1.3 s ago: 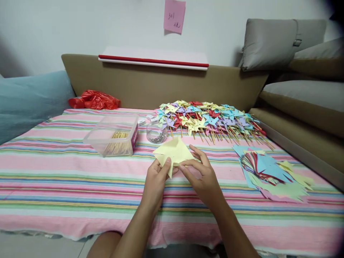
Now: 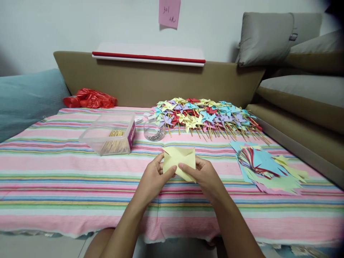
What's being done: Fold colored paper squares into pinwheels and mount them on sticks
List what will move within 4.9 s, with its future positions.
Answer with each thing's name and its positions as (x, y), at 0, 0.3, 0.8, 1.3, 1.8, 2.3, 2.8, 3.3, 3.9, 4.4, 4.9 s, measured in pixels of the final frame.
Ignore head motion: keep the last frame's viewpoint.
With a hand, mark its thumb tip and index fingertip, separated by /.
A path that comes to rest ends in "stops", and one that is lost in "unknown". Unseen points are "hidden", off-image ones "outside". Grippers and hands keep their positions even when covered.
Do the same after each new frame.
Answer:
yellow pinwheel paper: (179, 162) (185, 149) (179, 152) (166, 150) (167, 149) (175, 151) (175, 151) (176, 152) (182, 161) (189, 152) (177, 155)
left hand: (180, 166)/(177, 154) (182, 163)/(178, 155) (177, 159)/(179, 161) (166, 154)/(167, 156) (168, 155)/(169, 159) (175, 158)/(173, 166) (175, 158)/(174, 166) (175, 157)/(175, 165) (178, 164)/(178, 170) (183, 162)/(179, 155) (173, 157)/(174, 159)
right hand: (179, 164)/(178, 160) (185, 154)/(181, 150) (180, 156)/(174, 151) (179, 162)/(190, 147) (175, 160)/(173, 160) (177, 160)/(180, 160) (176, 160)/(181, 162) (179, 159)/(198, 144) (181, 165)/(186, 149) (188, 153)/(190, 146) (177, 157)/(180, 149)

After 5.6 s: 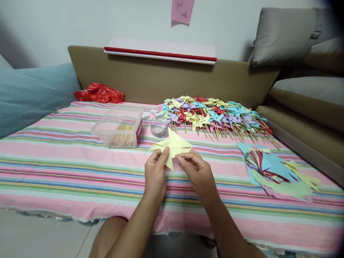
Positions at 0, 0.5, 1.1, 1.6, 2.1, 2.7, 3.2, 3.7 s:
yellow pinwheel paper: (171, 146) (182, 149) (184, 150) (186, 154) (195, 149) (184, 152) (170, 148) (175, 149)
left hand: (171, 147)/(170, 151) (181, 152)/(179, 159) (183, 153)/(181, 161) (185, 156)/(182, 162) (186, 156)/(183, 150) (182, 152)/(182, 156) (171, 146)/(169, 151) (177, 151)/(176, 158)
right hand: (179, 159)/(176, 158) (183, 155)/(186, 155) (185, 156)/(186, 156) (186, 157)/(199, 141) (195, 151)/(201, 146) (186, 153)/(192, 150) (177, 167)/(173, 161) (186, 155)/(186, 156)

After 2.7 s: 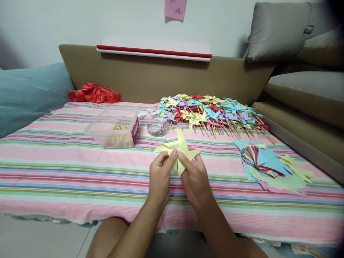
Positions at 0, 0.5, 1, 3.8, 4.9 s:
yellow pinwheel paper: (179, 150) (164, 148) (170, 148) (103, 131) (177, 143)
left hand: (177, 151)/(178, 155) (165, 146)/(164, 150) (172, 150)/(171, 157) (100, 136)/(99, 138) (179, 143)/(176, 150)
right hand: (180, 151)/(188, 148) (172, 166)/(168, 160) (182, 154)/(181, 154) (167, 123)/(167, 125) (198, 161)/(193, 154)

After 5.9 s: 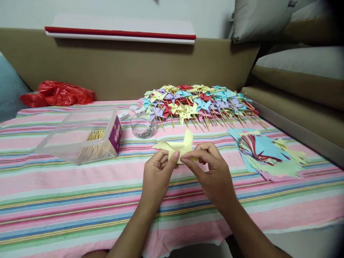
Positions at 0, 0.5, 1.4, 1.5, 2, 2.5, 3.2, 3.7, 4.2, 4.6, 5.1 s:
yellow pinwheel paper: (178, 149) (182, 151) (189, 155) stops
left hand: (181, 152)/(179, 160) (182, 157)/(181, 160) (188, 162)/(188, 162) (188, 162)/(187, 164) (188, 162)/(184, 161) (187, 162)/(184, 161) (185, 161)/(183, 160) (185, 162)/(182, 161) (187, 161)/(183, 154) (185, 160)/(181, 159) (186, 160)/(183, 161)
right hand: (185, 158)/(183, 157) (185, 159)/(185, 158) (192, 158)/(188, 154) (192, 158)/(187, 156) (189, 159)/(187, 155) (187, 158)/(187, 158) (187, 158)/(188, 161) (186, 158)/(186, 157) (189, 156)/(185, 152) (187, 156)/(185, 152) (188, 155)/(189, 152)

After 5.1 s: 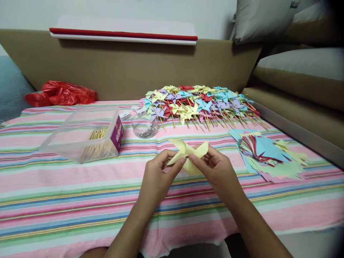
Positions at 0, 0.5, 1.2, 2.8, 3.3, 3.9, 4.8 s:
yellow pinwheel paper: (188, 154) (187, 155) (185, 156) (189, 140) (205, 138) (191, 158) (194, 157)
wooden stick: hidden hidden hidden hidden (163, 144) (178, 147) (180, 148)
left hand: (186, 160)/(184, 161) (186, 160)/(183, 162) (183, 160)/(178, 167) (96, 135)/(87, 135) (169, 158)/(172, 168) (177, 168)/(183, 178) (171, 168)/(174, 175)
right hand: (188, 155)/(189, 152) (190, 155)/(193, 143) (187, 158)/(189, 151) (188, 140)/(188, 138) (202, 141)/(198, 140) (196, 154)/(198, 153) (199, 154)/(201, 153)

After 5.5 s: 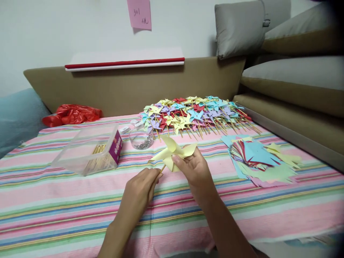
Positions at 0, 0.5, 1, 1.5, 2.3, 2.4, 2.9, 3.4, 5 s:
yellow pinwheel paper: (173, 153) (178, 149) (178, 148) (178, 137) (170, 140) (166, 140) (187, 121) (159, 132) hidden
wooden stick: (162, 170) (171, 169) (172, 167) (177, 160) (179, 154) (179, 154) (181, 150) (161, 151) hidden
small metal pin: (173, 154) hidden hidden hidden hidden hidden (188, 122) (160, 132) hidden
left hand: (158, 176)/(162, 179) (171, 177)/(170, 186) (171, 175)/(170, 184) (177, 168)/(179, 173) (180, 170)/(182, 166) (176, 167)/(178, 164) (180, 164)/(180, 164) (165, 164)/(168, 171) unknown
right hand: (173, 155)/(177, 149) (179, 151)/(186, 148) (178, 151)/(180, 152) (178, 142)/(178, 151) (168, 143)/(168, 147) (162, 144)/(167, 147) (177, 142)/(172, 145) (156, 156)/(155, 163) (204, 115)/(208, 112)

